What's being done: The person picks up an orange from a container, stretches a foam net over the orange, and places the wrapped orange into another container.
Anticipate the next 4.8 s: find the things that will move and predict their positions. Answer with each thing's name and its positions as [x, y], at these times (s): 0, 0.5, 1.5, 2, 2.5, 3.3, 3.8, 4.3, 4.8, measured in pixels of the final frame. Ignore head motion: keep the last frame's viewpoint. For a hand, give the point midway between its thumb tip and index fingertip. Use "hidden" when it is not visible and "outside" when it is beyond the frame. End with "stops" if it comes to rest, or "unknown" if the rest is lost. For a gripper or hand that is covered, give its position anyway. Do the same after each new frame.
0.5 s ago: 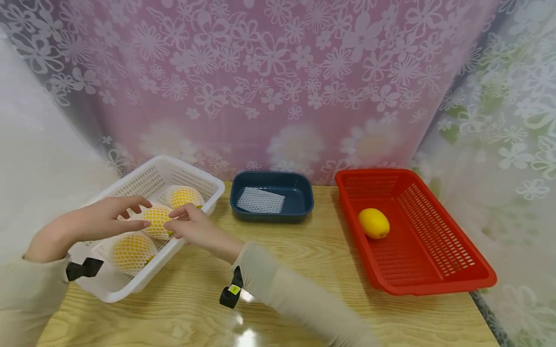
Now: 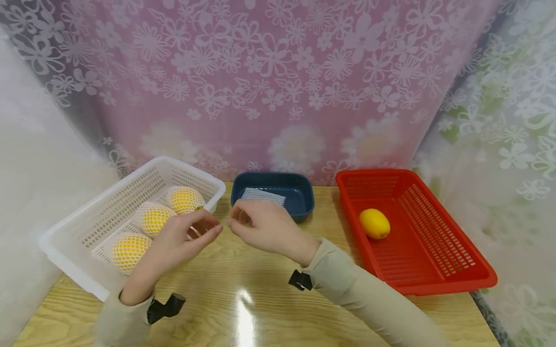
yellow-orange citrus fruit: [374, 224] [377, 224] [381, 225] [378, 224] [383, 206] [369, 197] [324, 216] [280, 241] [272, 246]
left hand: [228, 229] [305, 231] [388, 207] [383, 210] [395, 203] [363, 189] [319, 211] [282, 233] [276, 239]
right hand: [237, 223] [340, 208] [399, 213] [380, 219] [388, 202] [371, 188] [327, 213] [286, 237] [281, 244]

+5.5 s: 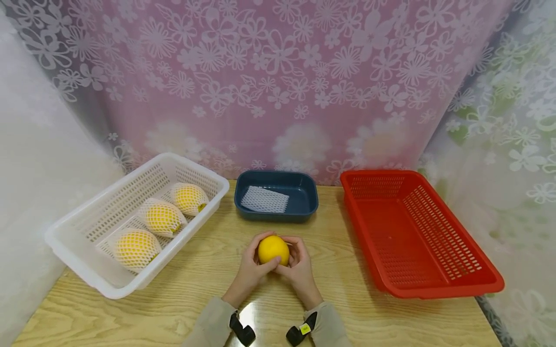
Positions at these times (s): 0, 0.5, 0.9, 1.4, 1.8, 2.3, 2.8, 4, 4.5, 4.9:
left hand: [282, 244] [269, 234] [273, 237] [281, 250] [285, 255] stops
right hand: [283, 249] [283, 244] [288, 244] [284, 248] [281, 251] [290, 240] [292, 203] [280, 200] [285, 205] [290, 196]

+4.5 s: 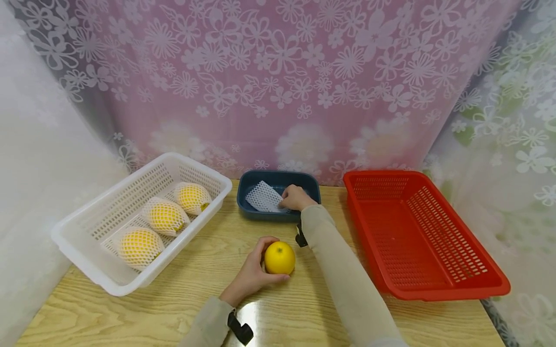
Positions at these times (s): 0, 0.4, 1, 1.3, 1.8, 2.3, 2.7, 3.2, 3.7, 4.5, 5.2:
white foam net sleeve: [266, 198] [272, 193] [280, 170] [279, 169] [273, 196] [281, 227] [297, 264] [292, 273] [290, 271] [285, 272] [281, 264]
left hand: [289, 257] [291, 258] [291, 259] [292, 260] [291, 259] [269, 234] [277, 240] [280, 240] [282, 245] [277, 243] [275, 240]
right hand: [287, 205] [292, 196] [298, 181] [299, 184] [293, 214] [293, 236] [289, 243] [287, 247] [283, 231] [292, 235] [304, 228]

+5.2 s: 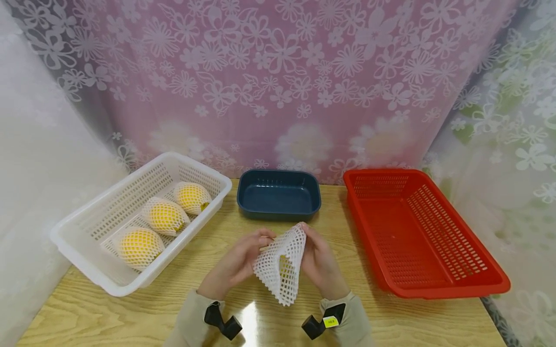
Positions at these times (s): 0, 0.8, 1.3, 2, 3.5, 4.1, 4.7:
yellow-orange citrus fruit: [280, 262] [280, 262] [280, 262] [280, 261] [278, 260] [277, 260] [270, 253]
white foam net sleeve: [281, 263] [279, 251] [279, 258] [279, 261] [281, 262] [278, 261] [271, 255]
left hand: [276, 240] [269, 230] [273, 240] [273, 247] [291, 258] [288, 258] [281, 251]
right hand: [305, 227] [302, 230] [301, 233] [299, 245] [301, 250] [298, 247] [290, 240]

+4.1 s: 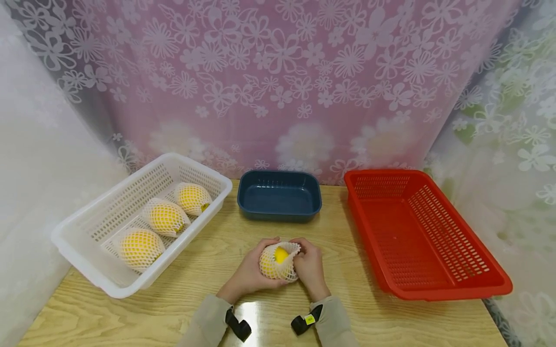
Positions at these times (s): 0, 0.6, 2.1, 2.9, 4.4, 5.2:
yellow-orange citrus fruit: [277, 261] [269, 255] [268, 247] stops
white foam net sleeve: [279, 262] [271, 256] [269, 253] [269, 256] [276, 248] [273, 248]
left hand: [289, 260] [282, 252] [278, 246] [276, 245] [281, 246] [278, 242]
right hand: [299, 248] [291, 241] [289, 244] [283, 247] [290, 243] [290, 236]

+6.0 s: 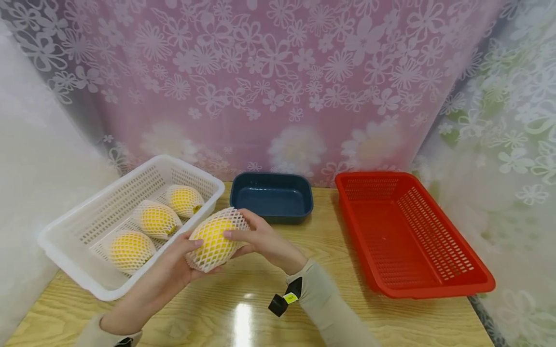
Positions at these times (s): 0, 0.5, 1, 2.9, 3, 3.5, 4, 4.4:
yellow-orange citrus fruit: [214, 240] [160, 208] [126, 197] [113, 228] stops
white foam net sleeve: [216, 239] [164, 207] [129, 197] [112, 228] stops
left hand: [213, 233] [166, 202] [132, 192] [105, 212] [99, 207] [78, 227] [67, 240] [69, 254]
right hand: [231, 222] [177, 194] [158, 179] [149, 222] [159, 214] [201, 190] [216, 193] [214, 185]

